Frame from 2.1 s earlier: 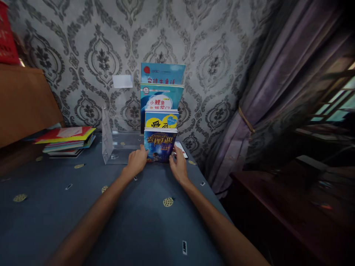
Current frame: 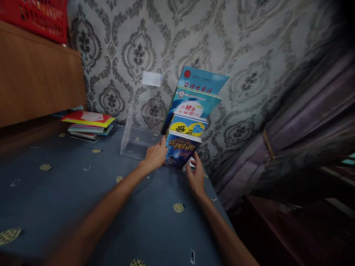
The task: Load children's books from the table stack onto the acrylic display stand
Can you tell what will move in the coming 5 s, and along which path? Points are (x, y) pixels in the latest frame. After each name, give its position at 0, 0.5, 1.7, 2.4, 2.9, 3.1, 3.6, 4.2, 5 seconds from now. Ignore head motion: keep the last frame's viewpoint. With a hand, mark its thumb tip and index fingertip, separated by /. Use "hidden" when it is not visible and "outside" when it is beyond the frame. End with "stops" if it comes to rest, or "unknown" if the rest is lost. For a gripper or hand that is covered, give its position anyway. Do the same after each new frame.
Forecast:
left hand: (166, 148)/(165, 137) (165, 148)/(165, 136) (163, 151)/(166, 142) (160, 144)/(162, 135) (172, 145)/(168, 131) stops
right hand: (187, 162)/(194, 151) (185, 162)/(192, 151) (184, 164)/(192, 151) (191, 159)/(194, 151) (208, 136)/(196, 134) (206, 137)/(193, 136) (203, 138)/(192, 137) (204, 136)/(196, 132) (203, 137)/(196, 133)

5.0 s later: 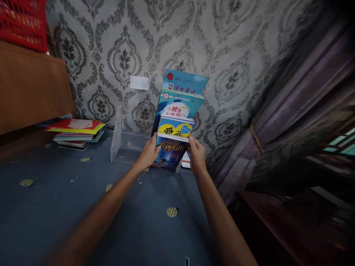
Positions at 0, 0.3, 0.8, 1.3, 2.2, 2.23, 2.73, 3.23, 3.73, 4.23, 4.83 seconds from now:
left hand: (160, 147)/(158, 132) (160, 144)/(155, 130) (161, 143)/(159, 132) (160, 144)/(159, 132) (160, 144)/(158, 132) (160, 144)/(158, 132) (141, 135)/(144, 130) (145, 143)/(153, 136) (156, 142)/(163, 138) (155, 144)/(164, 140) (131, 128)/(136, 129)
right hand: (189, 137)/(184, 134) (190, 134)/(187, 131) (188, 133)/(186, 129) (188, 132)/(184, 130) (188, 133)/(184, 132) (188, 133)/(184, 132) (201, 132)/(197, 132) (190, 135)/(187, 135) (186, 138)/(183, 136) (186, 138)/(182, 138) (146, 154)/(144, 158)

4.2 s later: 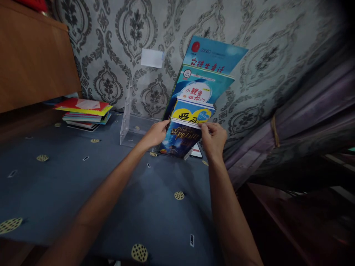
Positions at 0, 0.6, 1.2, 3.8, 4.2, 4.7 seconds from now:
left hand: (168, 131)/(178, 126) (144, 111)/(150, 112) (100, 94)/(95, 97) (87, 119)/(93, 120) (111, 118)/(114, 117) (170, 112)/(174, 100)
right hand: (203, 125)/(198, 125) (160, 140)/(157, 144) (124, 180)/(127, 184) (124, 180)/(127, 183) (133, 163)/(137, 171) (220, 112)/(222, 105)

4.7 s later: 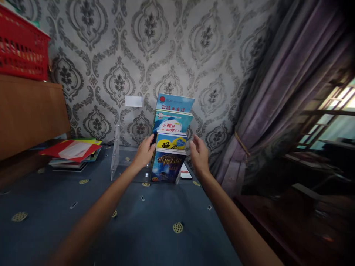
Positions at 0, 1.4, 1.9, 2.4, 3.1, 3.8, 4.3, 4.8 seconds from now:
right hand: (190, 141)/(191, 135) (182, 142)/(184, 135) (180, 141)/(177, 141) (180, 144)/(177, 142) (183, 149)/(182, 147) unknown

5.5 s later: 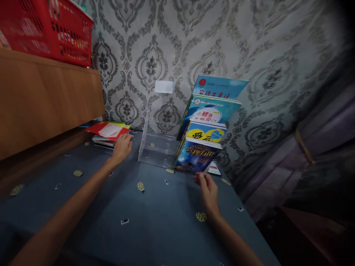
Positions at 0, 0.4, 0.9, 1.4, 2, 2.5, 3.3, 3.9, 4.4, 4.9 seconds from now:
red-bordered picture puzzle book: (108, 131) (108, 130) (108, 135) (105, 149) (107, 167) (129, 185) (143, 195) (144, 195) (144, 199) (143, 199)
left hand: (132, 142)/(135, 137) (114, 141)/(116, 133) (108, 149)/(114, 141) (104, 165)/(111, 158) (109, 182)/(115, 176) (138, 208)/(145, 198) (133, 173)/(136, 171) (135, 172)/(136, 171) (135, 174)/(137, 173) (136, 176)/(136, 176)
right hand: (199, 172)/(196, 175) (161, 189)/(158, 191) (162, 189)/(159, 194) (162, 190)/(159, 195) (162, 190)/(159, 195) (166, 189)/(161, 192) (152, 197)/(149, 190) (160, 197)/(158, 182) (158, 226)/(155, 199) (152, 240)/(146, 215)

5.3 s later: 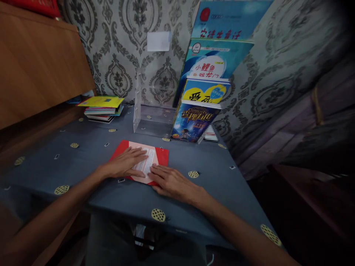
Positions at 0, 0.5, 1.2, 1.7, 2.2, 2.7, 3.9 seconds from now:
red-bordered picture puzzle book: (139, 162) (140, 158) (146, 149) (153, 170) (153, 172) (152, 172) (154, 169)
left hand: (142, 174)/(148, 157) (144, 173)/(145, 168) (144, 144)/(143, 153) (144, 147)/(146, 145) (144, 141)/(147, 143) (144, 144)/(148, 142) (163, 166)/(173, 166)
right hand: (153, 185)/(148, 177) (158, 182)/(153, 166) (171, 158)/(169, 153) (175, 149)/(171, 148) (172, 154)/(172, 149) (150, 159)/(146, 148) (176, 151)/(170, 146)

